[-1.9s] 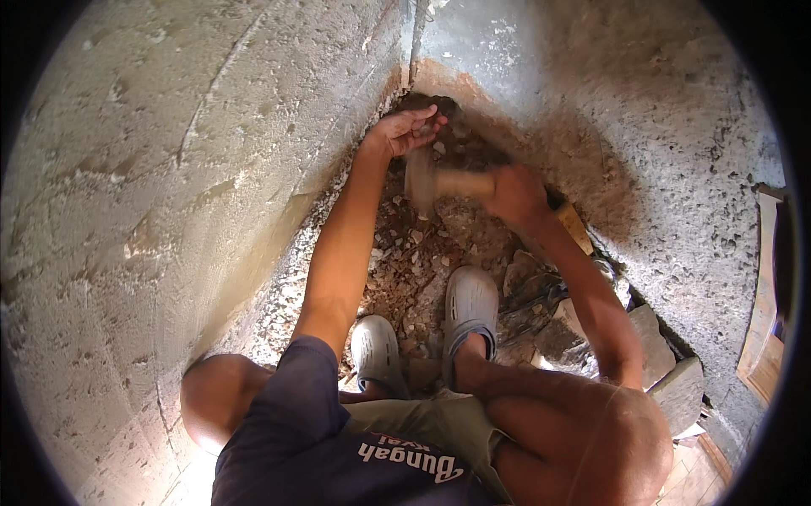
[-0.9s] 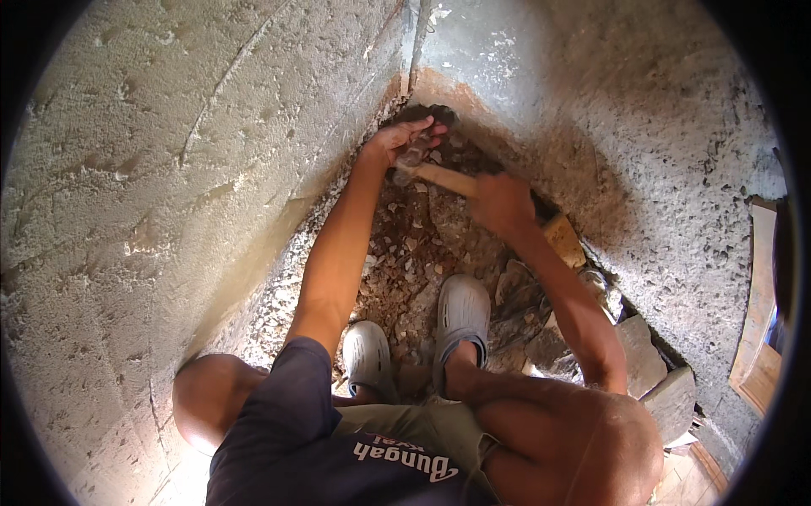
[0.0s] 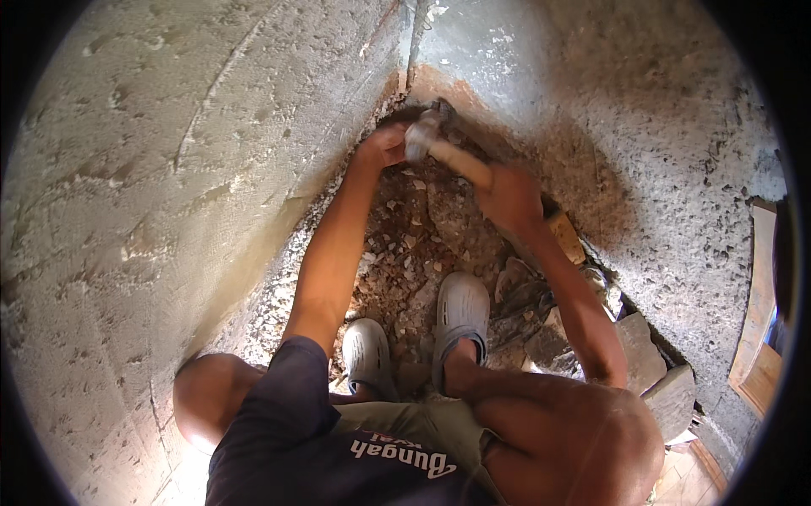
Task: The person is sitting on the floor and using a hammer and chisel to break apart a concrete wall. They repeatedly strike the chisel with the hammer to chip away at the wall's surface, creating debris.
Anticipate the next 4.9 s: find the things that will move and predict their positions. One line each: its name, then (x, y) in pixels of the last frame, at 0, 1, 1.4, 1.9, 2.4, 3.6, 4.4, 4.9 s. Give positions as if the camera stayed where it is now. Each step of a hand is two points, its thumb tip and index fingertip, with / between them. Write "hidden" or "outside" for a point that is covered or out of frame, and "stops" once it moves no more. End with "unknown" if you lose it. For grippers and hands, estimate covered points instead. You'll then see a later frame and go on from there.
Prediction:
wooden-handled hammer: (447, 153) (462, 223) (462, 210) (461, 187) (445, 229) (436, 219) (456, 239) (453, 249)
left hand: (422, 122)/(430, 123) (433, 169)/(424, 173) (440, 134)/(441, 143) (446, 133)/(449, 133) (443, 125)/(446, 133) (418, 125)/(408, 123) (439, 135)/(435, 143) (439, 125)/(437, 132)
right hand: (480, 193)/(484, 178) (495, 242)/(499, 226) (497, 224)/(500, 211) (490, 206)/(494, 195) (463, 225)/(491, 201) (453, 235)/(486, 224) (495, 234)/(494, 217) (484, 218)/(484, 205)

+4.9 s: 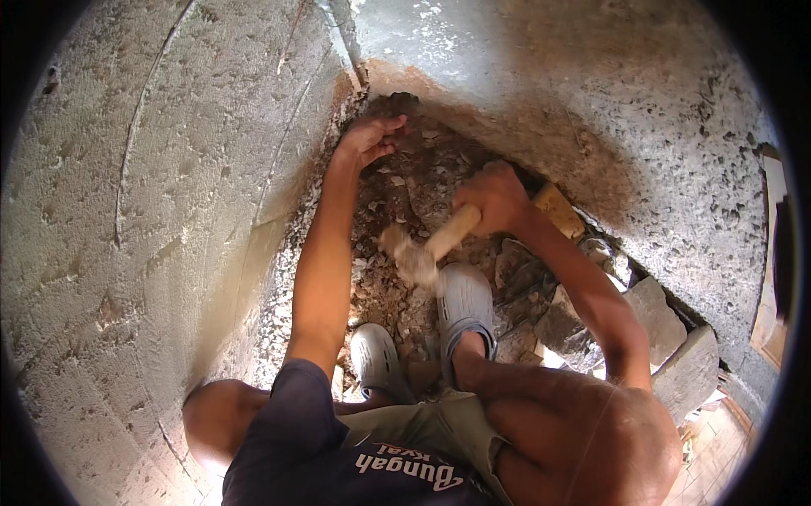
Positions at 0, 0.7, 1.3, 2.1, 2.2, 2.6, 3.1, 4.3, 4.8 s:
wooden-handled hammer: (441, 242) (413, 190) (440, 181) (460, 210) (458, 208) (465, 206) (449, 201) (442, 194) (440, 171)
small metal chisel: hidden (386, 123) hidden hidden hidden hidden (405, 117) (411, 125) (412, 122)
left hand: (407, 116)/(406, 123) (396, 103)/(397, 114) (397, 133)/(393, 137) (393, 142)/(393, 145) (403, 157)/(403, 157) (411, 130)/(413, 139) (407, 121)/(421, 129) (410, 108)/(423, 115) (412, 105)/(425, 113)
right hand: (468, 205)/(466, 191) (461, 192)/(464, 179) (470, 201)/(481, 188) (490, 234)/(502, 219) (489, 234)/(500, 219) (491, 227)/(501, 210) (484, 215)/(489, 200) (480, 200)/(477, 186) (490, 194)/(491, 180)

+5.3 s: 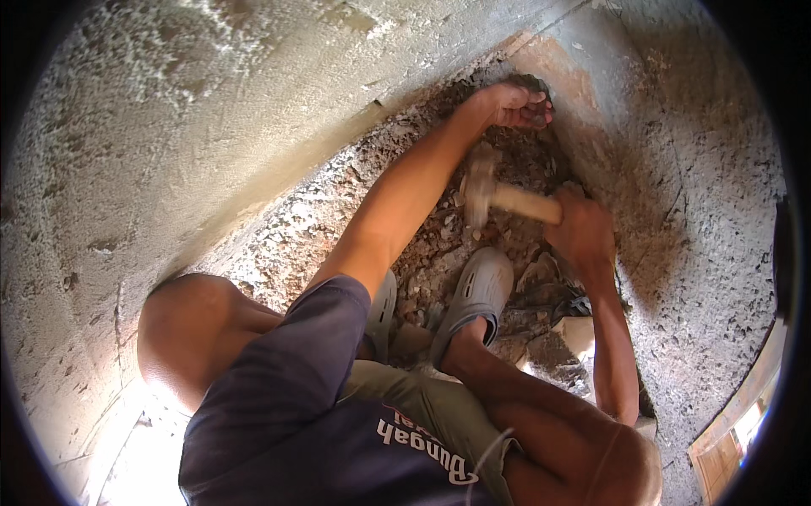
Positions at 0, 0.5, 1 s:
left hand: (542, 93)/(548, 107) (530, 111)/(528, 119) (519, 106)/(508, 117)
right hand: (553, 208)/(561, 198) (557, 223)/(567, 217) (555, 233)/(563, 224)

